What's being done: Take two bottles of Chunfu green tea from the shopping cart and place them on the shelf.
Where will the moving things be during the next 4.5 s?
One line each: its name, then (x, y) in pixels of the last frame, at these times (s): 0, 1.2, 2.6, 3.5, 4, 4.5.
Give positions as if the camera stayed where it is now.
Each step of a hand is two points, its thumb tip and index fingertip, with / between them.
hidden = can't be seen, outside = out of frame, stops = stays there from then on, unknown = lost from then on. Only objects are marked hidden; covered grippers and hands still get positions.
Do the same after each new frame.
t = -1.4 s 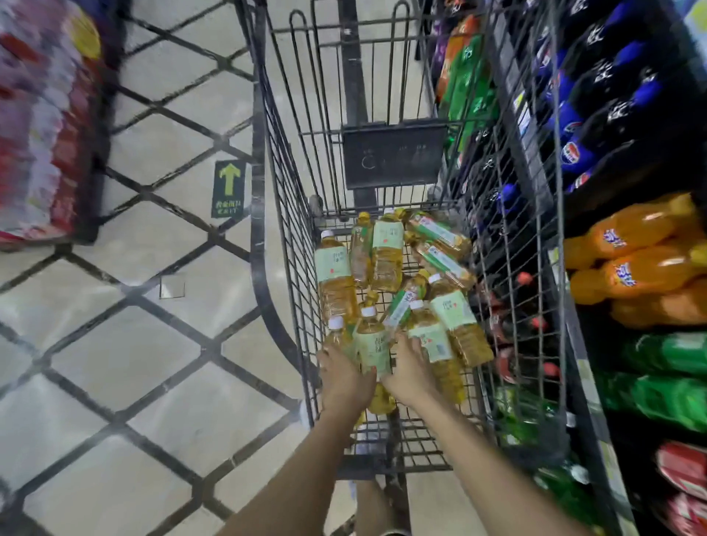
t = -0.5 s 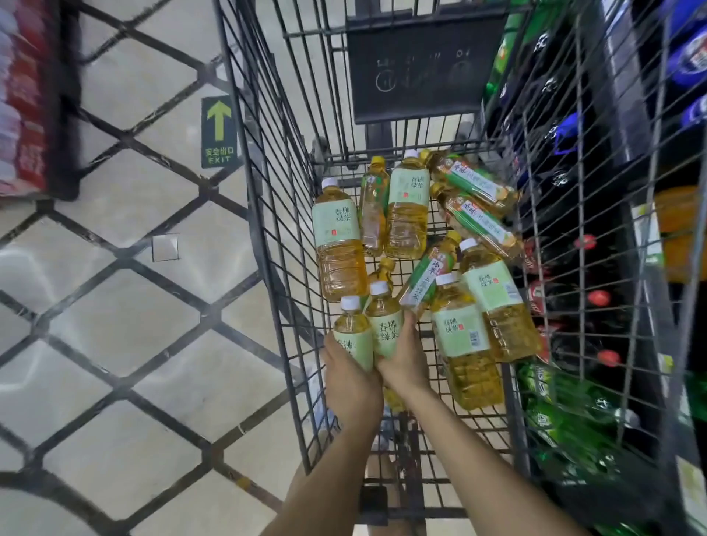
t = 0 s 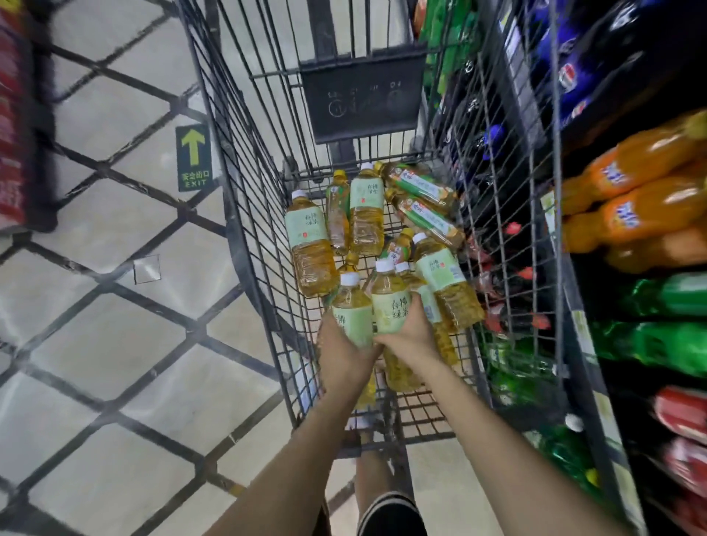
small Chunfu green tea bottle: (353, 326) (452, 335) hidden hidden hidden hidden
small Chunfu green tea bottle: (392, 318) outside hidden hidden hidden hidden
left hand: (387, 339)/(351, 314) (517, 422)/(492, 250) unknown
right hand: (373, 340)/(396, 301) (550, 471)/outside unknown

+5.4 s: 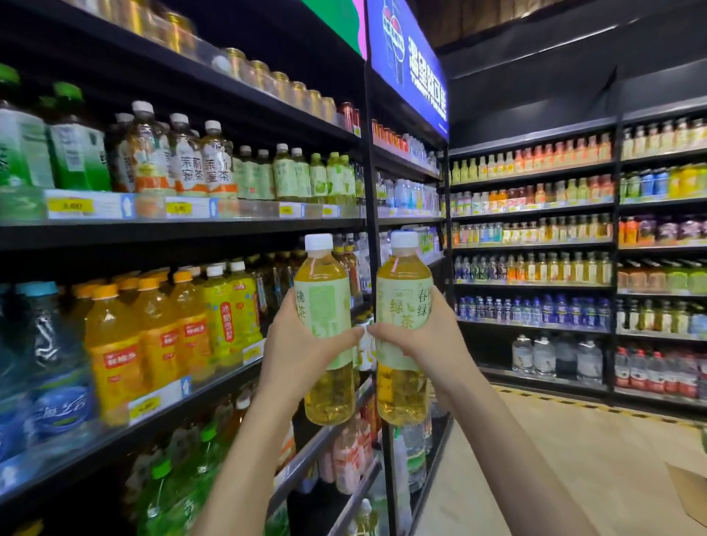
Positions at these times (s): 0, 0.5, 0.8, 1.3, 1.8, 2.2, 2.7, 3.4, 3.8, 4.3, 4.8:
small Chunfu green tea bottle: (325, 327) (327, 280) (328, 270) (323, 237) (308, 175) (288, 148) (267, 160) (261, 167) stops
small Chunfu green tea bottle: (402, 326) (375, 281) (364, 270) (351, 239) (323, 171) (298, 156) (284, 166) (278, 170) (277, 171) (277, 172) (266, 172)
left hand: (363, 330)/(328, 294) (354, 282)/(328, 258) (349, 272)/(328, 251) (340, 238)/(319, 220) (326, 180)/(302, 158) (303, 155)/(282, 130) (284, 167)/(257, 150) (277, 169)/(246, 161) (273, 169)/(241, 158) (268, 176)/(239, 140) (267, 180)/(243, 143)
right hand: (370, 330)/(395, 293) (352, 282)/(370, 260) (347, 270)/(359, 251) (343, 239)/(348, 221) (321, 174)/(323, 160) (294, 154)/(302, 144) (277, 171)/(287, 161) (274, 176)/(290, 144) (273, 178)/(289, 147) (275, 192)/(285, 146) (266, 190)/(276, 149)

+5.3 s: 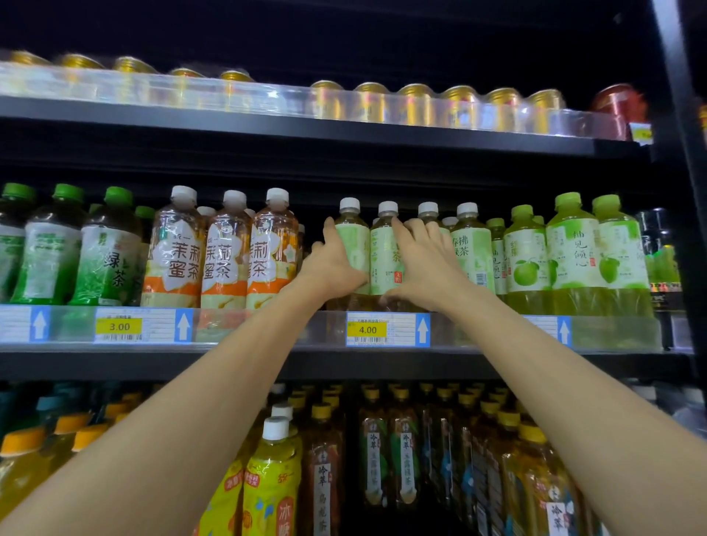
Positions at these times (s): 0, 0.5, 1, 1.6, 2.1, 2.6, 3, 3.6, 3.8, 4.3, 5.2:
left hand: (366, 277)/(324, 214) (367, 283)/(327, 215) (354, 273)/(352, 228) (357, 278)/(350, 237) (305, 312)/(297, 262) outside unknown
right hand: (375, 297)/(396, 212) (371, 297)/(392, 213) (398, 279)/(403, 230) (396, 288)/(403, 234) (362, 324)/(363, 254) outside/(10, 289) unknown

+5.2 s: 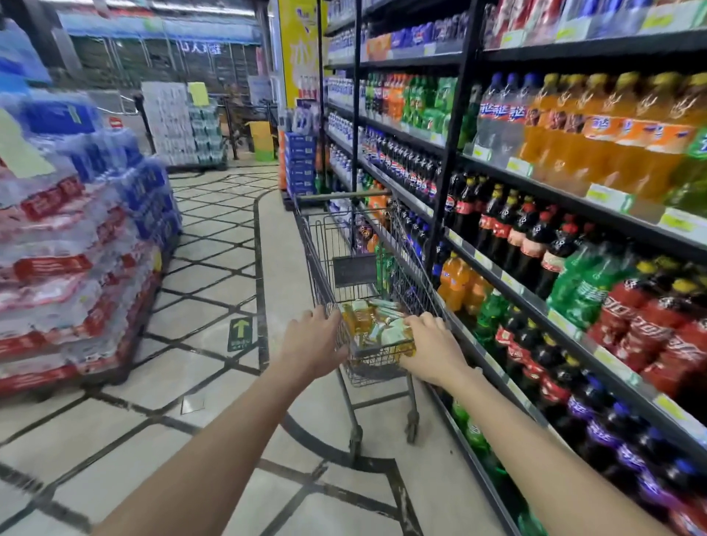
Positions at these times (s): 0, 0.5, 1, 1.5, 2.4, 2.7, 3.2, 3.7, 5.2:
large Chunfu green tea bottle: hidden hidden hidden (341, 312) (341, 312) (341, 312) (341, 312) (346, 299) (359, 245)
large Chunfu green tea bottle: hidden hidden (362, 313) (362, 313) (362, 313) (362, 313) (362, 313) (359, 310) (380, 270)
left hand: (350, 341)/(337, 314) (339, 283)/(333, 265) (335, 264)/(332, 255) (328, 252)/(331, 244) (340, 279)/(338, 278) (343, 297)/(335, 299) (353, 310)/(343, 300) (355, 311)/(343, 293) (367, 261)/(361, 250)
right hand: (398, 357)/(405, 315) (371, 301)/(380, 281) (363, 292)/(368, 275) (348, 277)/(359, 266) (358, 290)/(370, 285) (361, 299)/(369, 296) (362, 307)/(372, 305) (355, 313)/(368, 298) (363, 265)/(386, 263)

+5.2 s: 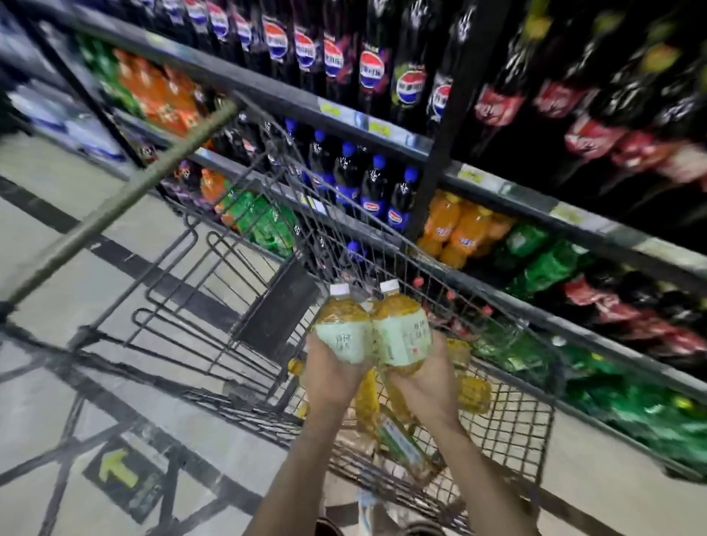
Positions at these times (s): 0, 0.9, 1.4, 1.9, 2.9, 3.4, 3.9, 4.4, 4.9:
large Chunfu green tea bottle: (347, 348) (605, 516) hidden hidden hidden hidden hidden hidden hidden
large Chunfu green tea bottle: (402, 343) outside hidden hidden hidden hidden hidden hidden hidden
left hand: (378, 357)/(333, 332) (632, 523)/(589, 405) unknown
right hand: (378, 372)/(415, 331) outside unknown

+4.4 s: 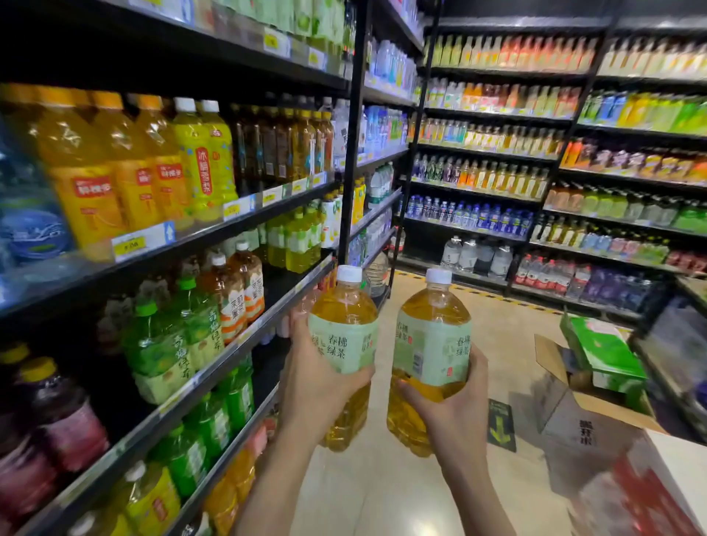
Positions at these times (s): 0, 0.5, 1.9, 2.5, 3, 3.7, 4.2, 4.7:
large Chunfu green tea bottle: (341, 356) (329, 294) (305, 249) (295, 253) (287, 249) (271, 258) (272, 257) (267, 262)
large Chunfu green tea bottle: (429, 359) (392, 294) (338, 238) (317, 242) (300, 241) (285, 251) stops
left hand: (375, 369)/(324, 316) (357, 302)/(314, 267) (322, 253)/(290, 238) (310, 255)/(279, 244) (297, 249)/(273, 239) (285, 258)/(260, 252) (285, 258)/(261, 249) (285, 274)/(257, 261)
right hand: (394, 383)/(451, 337) (365, 312)/(407, 277) (331, 256)/(342, 228) (314, 258)/(319, 232) (299, 260)/(302, 233) (284, 269)/(291, 244) (285, 272)/(291, 244) (294, 272)/(295, 244)

